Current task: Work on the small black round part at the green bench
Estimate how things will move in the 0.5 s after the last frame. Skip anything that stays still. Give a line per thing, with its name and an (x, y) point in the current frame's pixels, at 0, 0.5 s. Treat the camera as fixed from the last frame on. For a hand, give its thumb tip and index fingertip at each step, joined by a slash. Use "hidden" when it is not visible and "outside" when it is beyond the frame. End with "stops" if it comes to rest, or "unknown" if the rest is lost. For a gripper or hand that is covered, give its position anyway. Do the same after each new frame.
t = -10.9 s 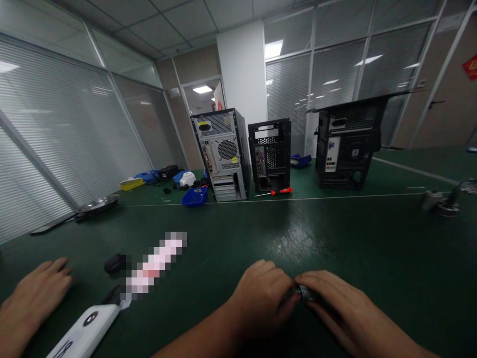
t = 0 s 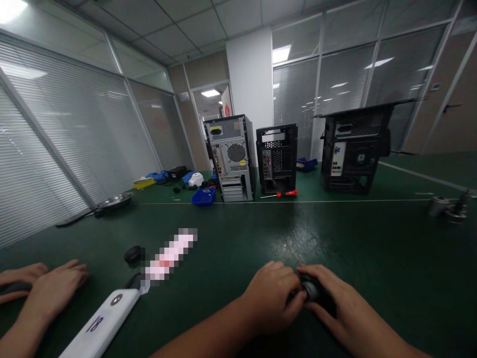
black cylindrical motor with metal end: (315, 290) (328, 271)
small black round part: (292, 295) (288, 286)
left hand: (305, 299)/(300, 297) (296, 290)/(298, 283)
right hand: (310, 300)/(299, 273) (326, 282)/(314, 255)

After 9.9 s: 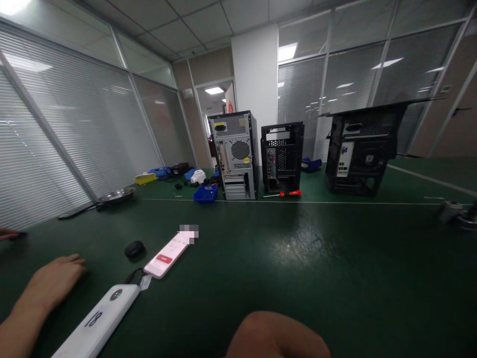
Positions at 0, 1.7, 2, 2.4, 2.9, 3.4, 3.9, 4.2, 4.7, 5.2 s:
black cylindrical motor with metal end: hidden hidden hidden hidden hidden hidden (333, 278) (330, 281) (323, 284) (324, 294)
small black round part: hidden hidden hidden hidden hidden hidden (289, 272) (291, 275) (294, 279) (287, 282)

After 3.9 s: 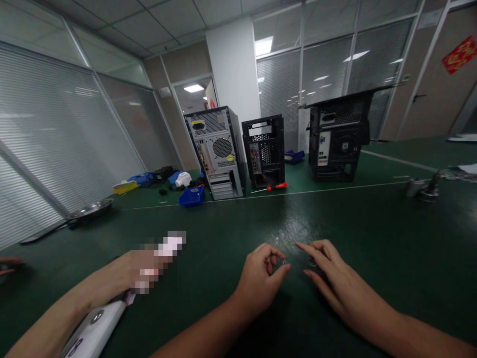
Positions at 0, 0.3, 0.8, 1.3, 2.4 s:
black cylindrical motor with metal end: (317, 266) (316, 268) (309, 272) (309, 283) (321, 284)
small black round part: (277, 266) (279, 268) (282, 272) (276, 276) (280, 280)
left hand: (288, 268)/(285, 262) (290, 269)/(284, 263) (299, 279)/(287, 274) (303, 288)/(290, 283) (296, 277)/(294, 287)
right hand: (310, 271)/(298, 245) (307, 274)/(301, 255) (309, 280)/(297, 262) (308, 291)/(293, 268) (306, 291)/(296, 261)

